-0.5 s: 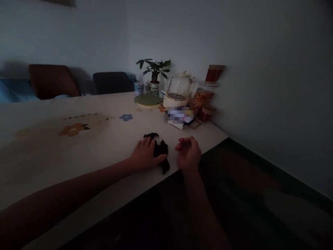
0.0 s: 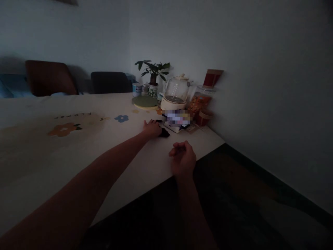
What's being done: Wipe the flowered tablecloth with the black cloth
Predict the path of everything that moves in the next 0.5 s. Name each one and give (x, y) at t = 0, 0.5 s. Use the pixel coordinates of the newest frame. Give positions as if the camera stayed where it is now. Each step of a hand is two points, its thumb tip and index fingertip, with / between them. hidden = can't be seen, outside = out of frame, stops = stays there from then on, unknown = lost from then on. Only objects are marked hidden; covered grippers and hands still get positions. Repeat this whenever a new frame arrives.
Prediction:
black cloth: (160, 130) (158, 146)
left hand: (161, 128)/(160, 128) (158, 148)/(160, 143)

